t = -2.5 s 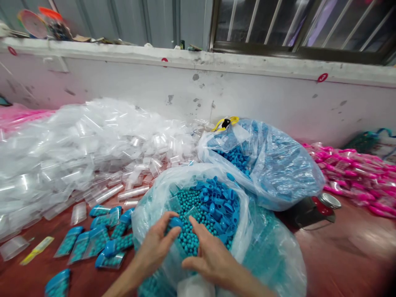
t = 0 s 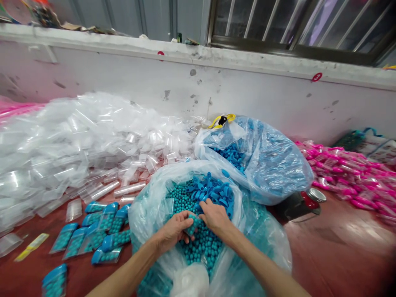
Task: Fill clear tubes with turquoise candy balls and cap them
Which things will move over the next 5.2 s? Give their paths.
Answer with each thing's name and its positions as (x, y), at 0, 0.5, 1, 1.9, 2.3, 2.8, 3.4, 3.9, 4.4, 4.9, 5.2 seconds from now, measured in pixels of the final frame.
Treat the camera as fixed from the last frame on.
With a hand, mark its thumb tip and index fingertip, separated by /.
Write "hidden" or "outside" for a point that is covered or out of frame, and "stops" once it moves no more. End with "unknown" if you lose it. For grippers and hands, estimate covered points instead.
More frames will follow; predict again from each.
blue cap: hidden (203, 207) (207, 215) (196, 216) (198, 216) (200, 214) (197, 217) (197, 217) (193, 218) stops
left hand: (196, 220)/(195, 221) (192, 217)/(192, 219) (189, 216)/(188, 219) (197, 222)/(197, 220) (196, 221)/(199, 212) (195, 221)/(199, 213) (195, 222)/(197, 212) (193, 224)/(196, 213) (195, 224)/(194, 208) (196, 226)/(196, 209) (196, 227)/(196, 214)
right hand: (204, 215)/(203, 212) (210, 214)/(202, 218) (206, 217)/(208, 217) (204, 222)/(198, 219) (207, 221)/(199, 218) (207, 218)/(202, 210) (205, 221)/(199, 215) (205, 222)/(198, 217) (203, 224)/(197, 221) (200, 221)/(193, 227) (199, 223)/(192, 229)

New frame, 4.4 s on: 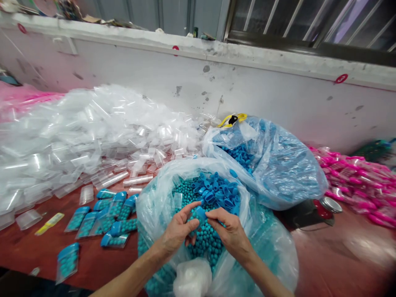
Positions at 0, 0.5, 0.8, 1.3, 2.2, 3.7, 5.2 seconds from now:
clear plastic tube: (195, 224) (195, 225) (196, 226) (200, 227) (208, 236) (112, 209) hidden
blue cap: (200, 214) (200, 215) (199, 216) (203, 217) (206, 220) (117, 199) hidden
bunch of capped candy tubes: (105, 217) (105, 217) (105, 217) (105, 217) (105, 217) (104, 224) (96, 213)
left hand: (202, 219)/(200, 204) (203, 222)/(202, 205) (201, 222)/(202, 210) (206, 220)/(203, 213) (214, 221)/(214, 217) (118, 198)/(121, 191) (106, 214)/(111, 203)
right hand: (210, 220)/(203, 217) (206, 217)/(198, 222) (205, 219)/(198, 224) (217, 213)/(212, 204) (202, 249)/(208, 207) (130, 215)/(122, 205) (121, 210)/(118, 205)

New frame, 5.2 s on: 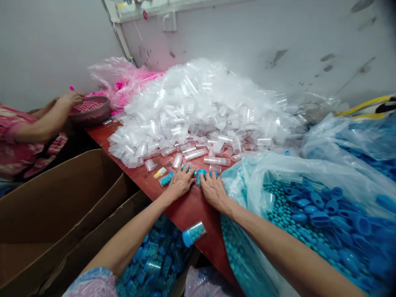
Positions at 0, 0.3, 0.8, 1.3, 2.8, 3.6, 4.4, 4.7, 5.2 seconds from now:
bunch of capped candy tubes: (189, 177) (188, 190) hidden hidden hidden hidden hidden hidden hidden
clear plastic tube: (268, 202) (268, 202) (268, 202) (268, 202) (308, 243) (308, 241) (303, 235) (302, 234) (316, 240)
blue cap: hidden hidden hidden hidden hidden hidden (310, 231) (312, 235) (345, 239)
left hand: (193, 180)/(196, 172) (185, 192)/(189, 184) (153, 215)/(156, 206) (222, 212)/(229, 204) (324, 260)/(318, 254) (322, 240)/(305, 235) (313, 229)/(306, 227) (318, 236)/(306, 229) (331, 238)/(318, 232)
right hand: (206, 183)/(201, 177) (200, 201)/(194, 192) (183, 217)/(178, 209) (213, 243)/(219, 249) (385, 242)/(368, 233) (334, 242)/(323, 240) (321, 245)/(309, 233) (314, 243)/(308, 236) (344, 243)/(337, 237)

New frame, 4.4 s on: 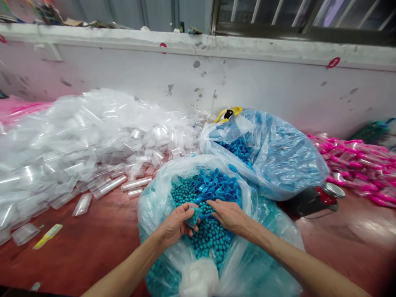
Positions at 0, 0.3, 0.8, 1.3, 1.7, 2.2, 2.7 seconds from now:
clear plastic tube: (193, 217) (194, 216) (197, 216) (199, 219) (200, 221) stops
left hand: (196, 209)/(197, 209) (200, 212)/(199, 210) (200, 209)/(200, 209) (205, 216)/(203, 204) (206, 211)/(204, 205) stops
right hand: (213, 216)/(208, 211) (208, 217)/(206, 214) (206, 209)/(207, 206) (208, 210)/(200, 209) (210, 215)/(205, 220) (211, 202)/(207, 198) (196, 233)/(198, 201)

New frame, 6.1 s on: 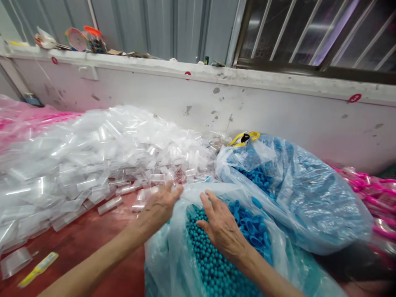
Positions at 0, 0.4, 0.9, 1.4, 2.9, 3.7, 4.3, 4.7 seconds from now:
handful of clear plastic tubes: hidden (213, 224) (221, 219) (211, 271) (211, 271) (211, 271) hidden hidden
clear plastic tube: hidden hidden hidden hidden (233, 245) (220, 255) hidden hidden
clear plastic tube: hidden hidden hidden hidden (199, 246) (197, 211) hidden hidden
left hand: (170, 196)/(179, 189) (203, 219)/(203, 220) (218, 223)/(219, 224) (194, 218)/(199, 211) (198, 248)/(201, 235) (195, 218)/(197, 215) (215, 281)/(219, 282) (224, 266)/(219, 255)
right hand: (203, 217)/(201, 197) (232, 229)/(224, 222) (230, 230)/(224, 219) (212, 218)/(209, 212) (241, 258)/(240, 257) (203, 217)/(202, 218) outside/(247, 296) (226, 274)/(230, 287)

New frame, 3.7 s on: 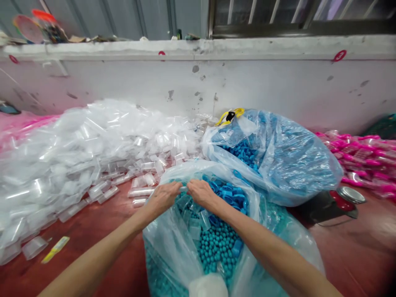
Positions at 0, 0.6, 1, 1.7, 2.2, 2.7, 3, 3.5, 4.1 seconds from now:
clear plastic tube: hidden (207, 222) (205, 227) (219, 223) (215, 220) (219, 223) (216, 223) (215, 227) (214, 230)
blue cap: hidden hidden hidden hidden hidden (235, 227) (230, 219) (225, 221) (217, 219)
left hand: (180, 194)/(183, 192) (199, 238)/(204, 239) (206, 226)/(204, 220) (225, 227)/(221, 227) (216, 220)/(214, 219) (226, 225)/(220, 225) (217, 220)/(217, 220) (221, 229)/(220, 225) (220, 228)/(216, 217)
right hand: (189, 193)/(188, 194) (228, 244)/(224, 244) (207, 232)/(211, 240) (235, 220)/(230, 217) (231, 245)/(229, 243) (236, 233)/(236, 230) (232, 224)/(229, 216) (226, 226)/(220, 221) (223, 221)/(221, 229)

